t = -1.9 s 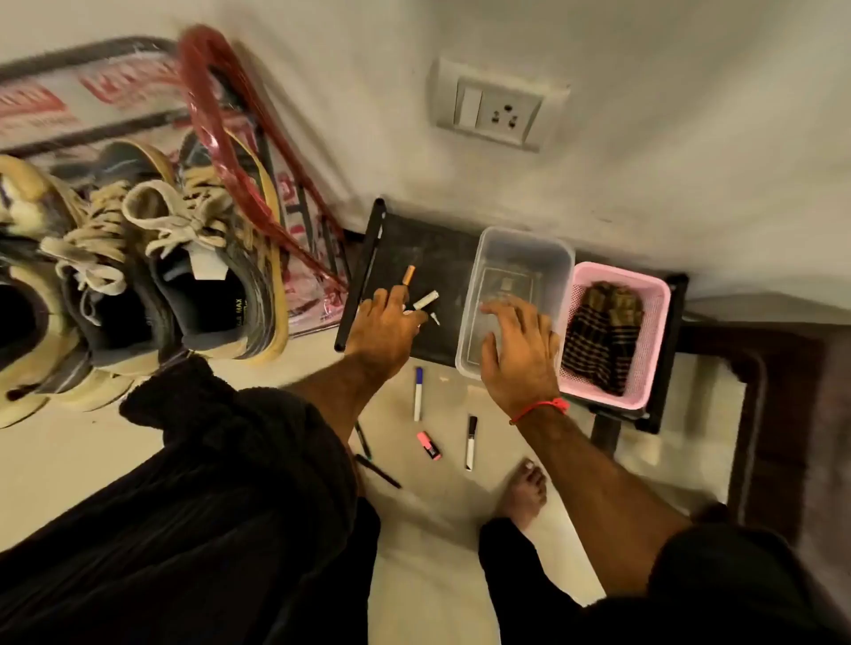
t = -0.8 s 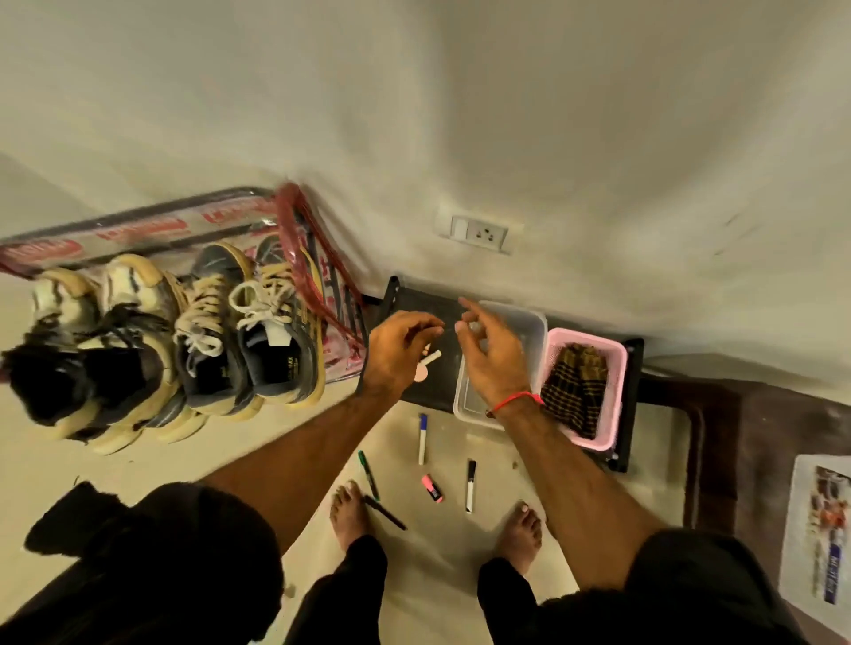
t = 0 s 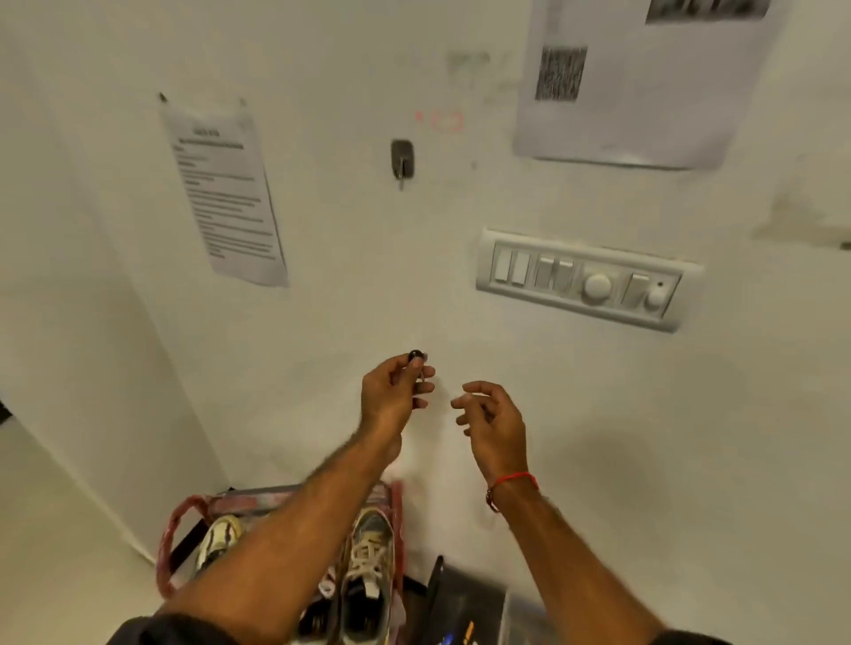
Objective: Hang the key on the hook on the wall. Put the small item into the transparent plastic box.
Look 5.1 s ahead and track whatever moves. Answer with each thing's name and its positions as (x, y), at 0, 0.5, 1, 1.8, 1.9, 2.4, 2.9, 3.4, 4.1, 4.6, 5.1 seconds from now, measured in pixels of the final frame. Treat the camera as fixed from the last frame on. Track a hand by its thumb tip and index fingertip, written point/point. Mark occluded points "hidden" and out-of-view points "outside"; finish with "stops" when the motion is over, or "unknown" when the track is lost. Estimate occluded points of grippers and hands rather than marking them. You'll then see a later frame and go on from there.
key with black head: (418, 360) (394, 178) (396, 173) (400, 192) (400, 192) hidden hidden hidden hidden hidden hidden
left hand: (415, 356)/(421, 351) (386, 189)/(388, 188) (386, 187)/(384, 182) (421, 307)/(424, 303) (434, 353)/(438, 349) (479, 575)/(484, 570) outside outside outside outside outside
right hand: (469, 395)/(466, 387) (485, 346)/(476, 331) (487, 360)/(475, 345) (506, 383)/(494, 370) (513, 404)/(503, 393) (555, 577)/(546, 568) outside outside outside outside/(508, 641) outside

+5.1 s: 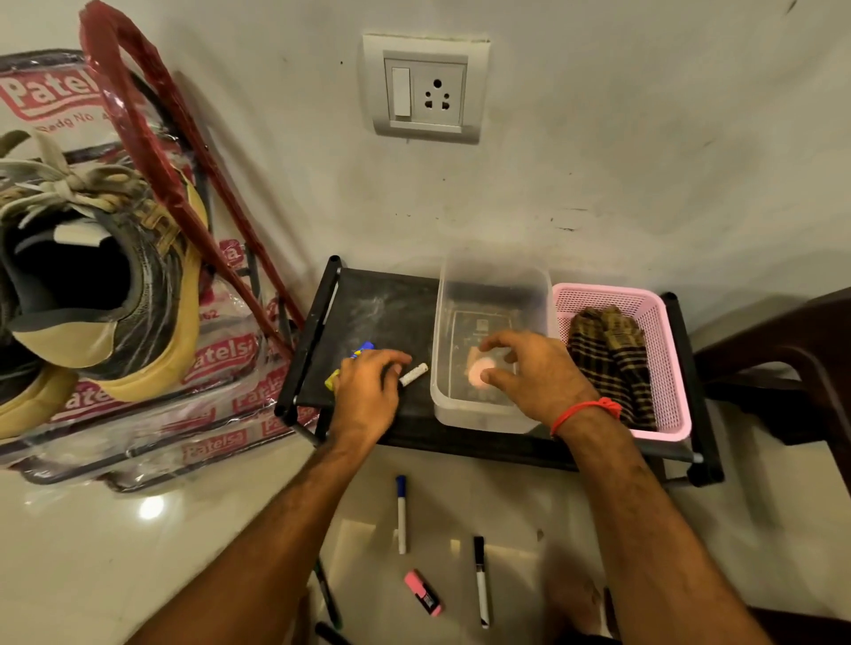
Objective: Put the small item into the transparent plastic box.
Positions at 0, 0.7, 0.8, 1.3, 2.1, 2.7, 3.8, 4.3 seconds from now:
small round pink container: (483, 371) (512, 391) stops
white battery: (414, 374) (440, 303) (484, 335) (488, 364) (485, 376) stops
white battery: (355, 372) (355, 372) (355, 372) (369, 371) (422, 368) (474, 366) (443, 308) (443, 308)
blue and yellow glue stick: (351, 362) (351, 362) (351, 362) (361, 353) (441, 315) (462, 339) (454, 368) (454, 368)
transparent plastic box: (491, 347) (491, 347) (491, 347) (491, 347) (491, 347) (491, 347) (443, 310) (384, 328)
left hand: (397, 364)/(407, 353) (442, 320)/(441, 302) (480, 343)/(481, 324) (381, 382)/(370, 357) (463, 315)/(454, 294) (465, 342)/(467, 320) (384, 320)/(392, 297) (328, 327)/(326, 302)
right hand: (484, 367)/(482, 343) (493, 318)/(498, 292) (489, 320)/(490, 301) (488, 364)/(488, 356) (478, 320)/(479, 306) (485, 362)/(485, 352) (531, 288)/(531, 283) (472, 364)/(484, 347)

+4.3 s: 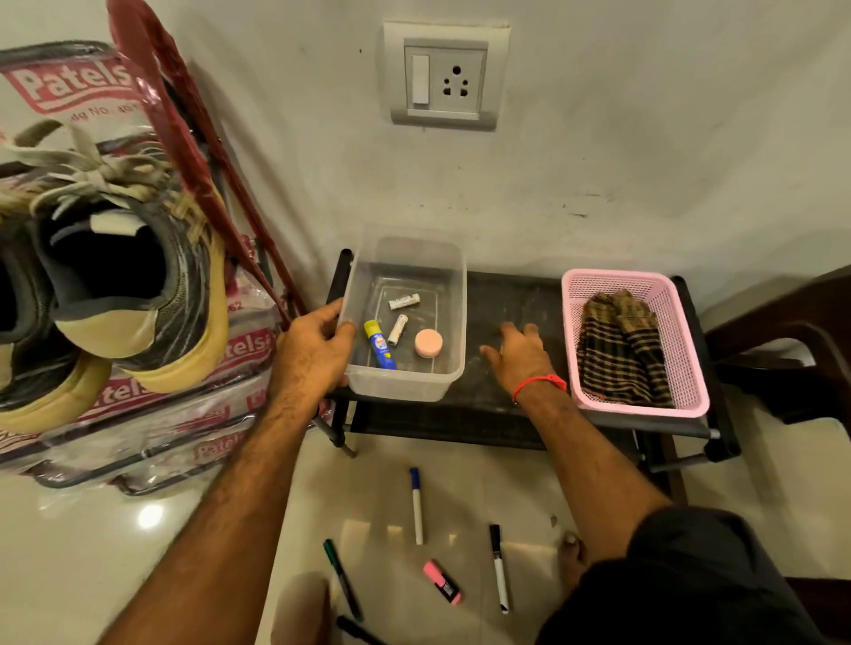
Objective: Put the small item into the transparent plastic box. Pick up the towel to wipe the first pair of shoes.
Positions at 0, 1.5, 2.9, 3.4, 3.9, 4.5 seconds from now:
transparent plastic box: (404, 318) (485, 326) (495, 351) stops
brown and black striped towel: (622, 348) (622, 348) (588, 295) (337, 370) (418, 365) (457, 381)
grey sneaker with yellow sole: (129, 270) (129, 270) (129, 270) (129, 270) (129, 270) (116, 246)
left hand: (350, 318)/(347, 294) (448, 336)/(421, 305) (452, 297)/(458, 272) (317, 317)/(352, 317) (190, 268)/(219, 295) (91, 168)/(103, 230)
right hand: (489, 352)/(500, 335) (530, 326)/(534, 286) (631, 271)/(610, 251) (417, 349)/(427, 284) (428, 337)/(387, 313) (474, 348)/(425, 326)

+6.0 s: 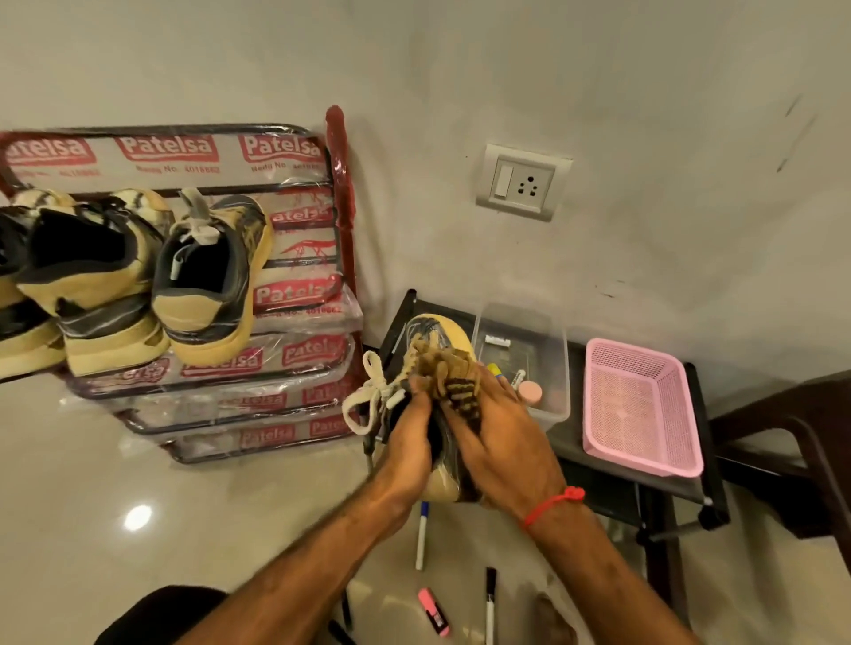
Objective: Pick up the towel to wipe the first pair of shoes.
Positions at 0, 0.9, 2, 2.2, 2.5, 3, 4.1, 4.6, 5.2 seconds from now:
brown and black striped towel: (452, 384) (527, 398) (511, 411) (494, 388) (478, 409) (488, 402) (487, 411) (502, 417) outside
grey sneaker with yellow sole: (425, 403) (419, 397) (450, 379) (451, 393) (463, 409) (453, 416) (457, 420) (458, 430) outside
left hand: (419, 379)/(455, 378) (408, 355)/(428, 373) (411, 368)/(396, 382) (414, 359)/(411, 384) (425, 368)/(443, 386) (431, 377)/(435, 400) (428, 375)/(434, 396) (437, 393)/(419, 421) outside
right hand: (439, 404)/(434, 355) (543, 363)/(521, 367) (511, 381)/(509, 359) (479, 413)/(472, 376) (503, 418)/(482, 379) (503, 417)/(491, 376) (475, 399)/(476, 367) (489, 409)/(492, 369) outside

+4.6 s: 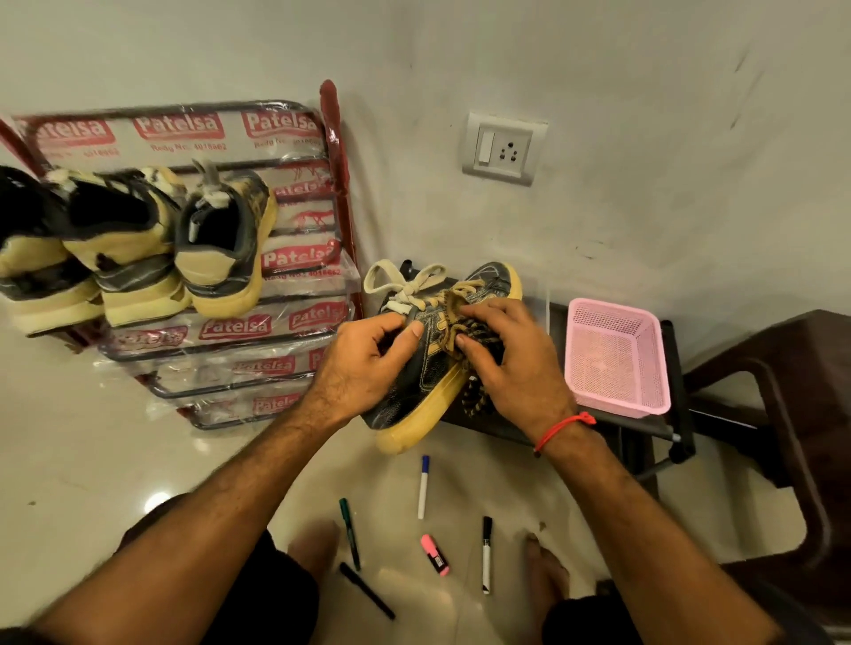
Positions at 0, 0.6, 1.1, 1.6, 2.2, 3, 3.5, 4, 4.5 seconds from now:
brown and black striped towel: (475, 346) (485, 524) (488, 496) (563, 460) (476, 473) (562, 408) (496, 479) (501, 448) (473, 386)
grey sneaker with yellow sole: (436, 354) (414, 535) (432, 513) (475, 494) (465, 462) (473, 467) (458, 482) (455, 461) (463, 428)
left hand: (418, 323)/(405, 353) (387, 448)/(366, 478) (410, 431)/(407, 453) (457, 429)/(446, 453) (434, 410)/(429, 432) (450, 438)/(444, 452) (451, 448)/(440, 476) (437, 422)/(429, 449) (428, 337)/(447, 382)
right hand: (464, 338)/(466, 306) (472, 510)/(466, 444) (471, 473)/(460, 415) (545, 454)/(536, 415) (470, 474)/(459, 432) (532, 401)/(523, 381) (496, 433)/(482, 411) (500, 413)/(490, 383) (477, 400)/(465, 332)

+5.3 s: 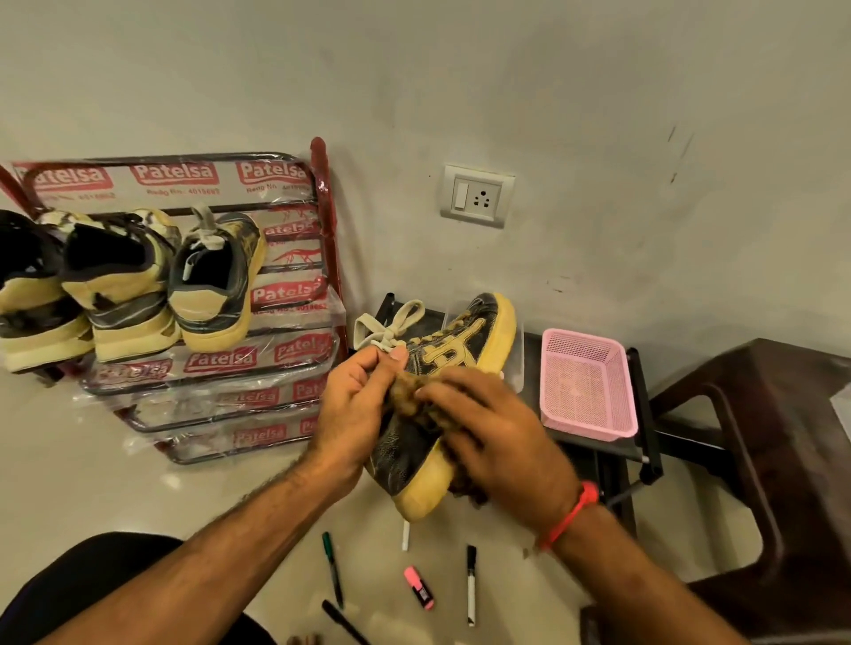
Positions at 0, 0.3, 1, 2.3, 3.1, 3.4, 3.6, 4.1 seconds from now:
brown and black striped towel: (425, 410) (421, 406) (472, 436) (498, 393) (515, 384) (482, 398) (536, 374) (500, 394)
grey sneaker with yellow sole: (439, 402) (438, 406) (452, 433) (443, 418) (442, 429) (439, 436) (453, 431) (436, 443)
left hand: (405, 348)/(411, 370) (406, 354)/(415, 379) (433, 388)/(426, 414) (432, 384)/(424, 409) (429, 387)/(428, 413) (421, 390)/(420, 414) (440, 400)/(435, 421) (427, 394)/(423, 415)
right hand: (442, 420)/(425, 390) (442, 416)/(429, 386) (471, 393)/(453, 367) (488, 368)/(503, 351) (503, 353)/(516, 341) (481, 370)/(492, 350) (542, 345)/(563, 331) (482, 391)/(486, 349)

